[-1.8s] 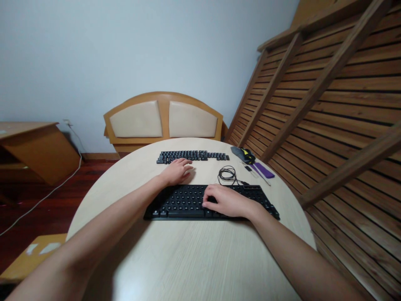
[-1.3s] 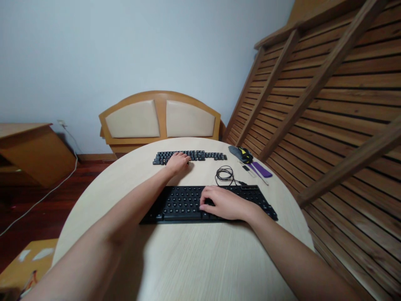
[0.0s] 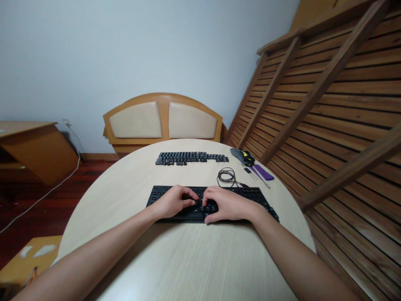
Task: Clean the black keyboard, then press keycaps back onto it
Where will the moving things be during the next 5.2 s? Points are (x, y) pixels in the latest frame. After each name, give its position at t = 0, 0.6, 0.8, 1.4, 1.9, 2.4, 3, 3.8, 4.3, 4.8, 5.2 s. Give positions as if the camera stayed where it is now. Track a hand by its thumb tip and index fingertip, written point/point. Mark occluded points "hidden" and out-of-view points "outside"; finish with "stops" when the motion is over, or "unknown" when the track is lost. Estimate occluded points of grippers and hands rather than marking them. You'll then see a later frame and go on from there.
black keycap: (185, 164) (185, 164) (185, 164) (185, 164) (185, 164) (185, 164) (185, 164) (185, 164) (189, 170) (185, 179) (187, 192)
left hand: (195, 203)/(199, 202) (194, 207)/(200, 206) (195, 207)/(200, 207) (196, 209)/(199, 207) (195, 212)/(197, 215) (193, 211)/(196, 215) (193, 213)/(193, 217) (182, 170)/(186, 168) (187, 172)/(190, 173) (183, 181)/(186, 182) (186, 192)/(189, 192)

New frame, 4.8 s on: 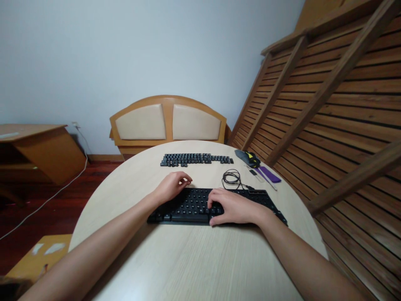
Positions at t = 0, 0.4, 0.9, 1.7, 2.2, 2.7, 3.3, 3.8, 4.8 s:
black keycap: (190, 181) (193, 194) (196, 201) (198, 211) (198, 210) (198, 211) (196, 212) (196, 212) (200, 208)
left hand: (188, 183)/(191, 184) (191, 194)/(194, 194) (194, 201)/(200, 202) (197, 213)/(199, 211) (196, 211)/(198, 212) (194, 211)/(198, 212) (193, 215)/(194, 219) (193, 219)/(195, 219) (181, 169)/(187, 164)

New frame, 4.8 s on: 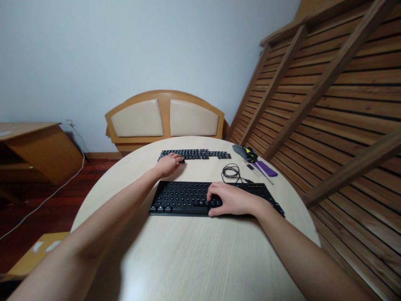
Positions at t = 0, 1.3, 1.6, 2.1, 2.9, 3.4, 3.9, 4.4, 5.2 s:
black keycap: (183, 161) (192, 193) (192, 198) (193, 200) (191, 198) (191, 200) (192, 202) (191, 201) hidden
left hand: (179, 165)/(184, 160) (191, 195)/(194, 194) (193, 200)/(194, 198) (192, 201)/(194, 199) (192, 201)/(192, 199) (191, 201)/(194, 195) (190, 201)/(194, 197) (190, 202)/(192, 201) (188, 183)/(189, 185)
right hand: (210, 216)/(209, 204) (207, 215)/(210, 201) (206, 215)/(206, 200) (203, 216)/(199, 200) (201, 217)/(192, 200) (201, 217)/(190, 201) (201, 217)/(192, 203) (199, 215)/(190, 204) (199, 214)/(192, 204)

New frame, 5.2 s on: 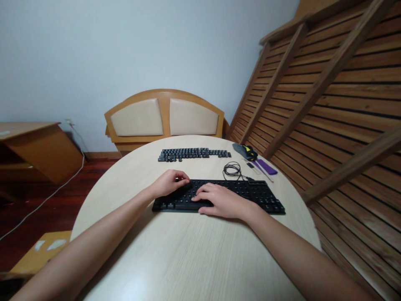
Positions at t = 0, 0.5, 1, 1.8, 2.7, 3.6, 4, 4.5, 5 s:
black keycap: (180, 160) (180, 160) (182, 161) (189, 191) (191, 196) stops
left hand: (189, 181)/(190, 183) (178, 163)/(181, 158) (180, 163)/(183, 163) (188, 190)/(192, 189) (189, 198)/(191, 196) (189, 197)/(193, 198) (189, 197)/(192, 196) (191, 198)/(188, 199) (190, 198)/(189, 199)

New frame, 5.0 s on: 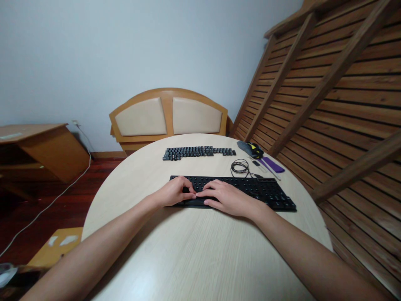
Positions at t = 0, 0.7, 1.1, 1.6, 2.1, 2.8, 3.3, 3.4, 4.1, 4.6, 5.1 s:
black keycap: (179, 159) (180, 159) (180, 159) (185, 163) (192, 191) (189, 193) (190, 195) (190, 194) (189, 196) hidden hidden
left hand: (196, 197)/(194, 198) (180, 164)/(182, 161) (178, 161)/(181, 158) (184, 164)/(186, 163) (191, 192)/(194, 192) (188, 197)/(191, 196) (187, 197)/(190, 197) (188, 197)/(191, 198) (192, 198)/(190, 196) (175, 162)/(176, 158) (178, 160)/(180, 160)
right hand: (205, 202)/(196, 196) (205, 202)/(197, 198) (206, 202)/(197, 198) (206, 203)/(197, 197) (205, 204)/(196, 190) (200, 211)/(191, 197) stops

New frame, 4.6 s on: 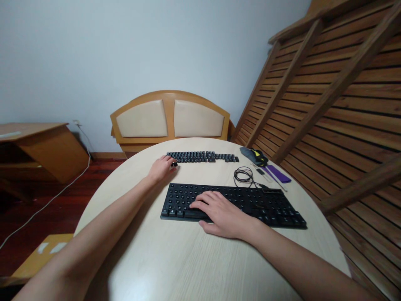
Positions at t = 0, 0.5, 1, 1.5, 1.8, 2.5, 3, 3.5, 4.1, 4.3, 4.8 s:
black keycap: (175, 165) (178, 164) (188, 201) (185, 205) (185, 204) (184, 207) (183, 205) (183, 206) (183, 206) (184, 206) hidden
left hand: (174, 168)/(176, 163) (178, 166)/(180, 165) (188, 202)/(191, 200) (184, 207)/(185, 207) (184, 206)/(185, 206) (185, 206)/(186, 209) (184, 202)/(184, 205) (183, 204)/(182, 205) (184, 205)/(183, 205) (184, 205)/(183, 205) (169, 166)/(173, 161)

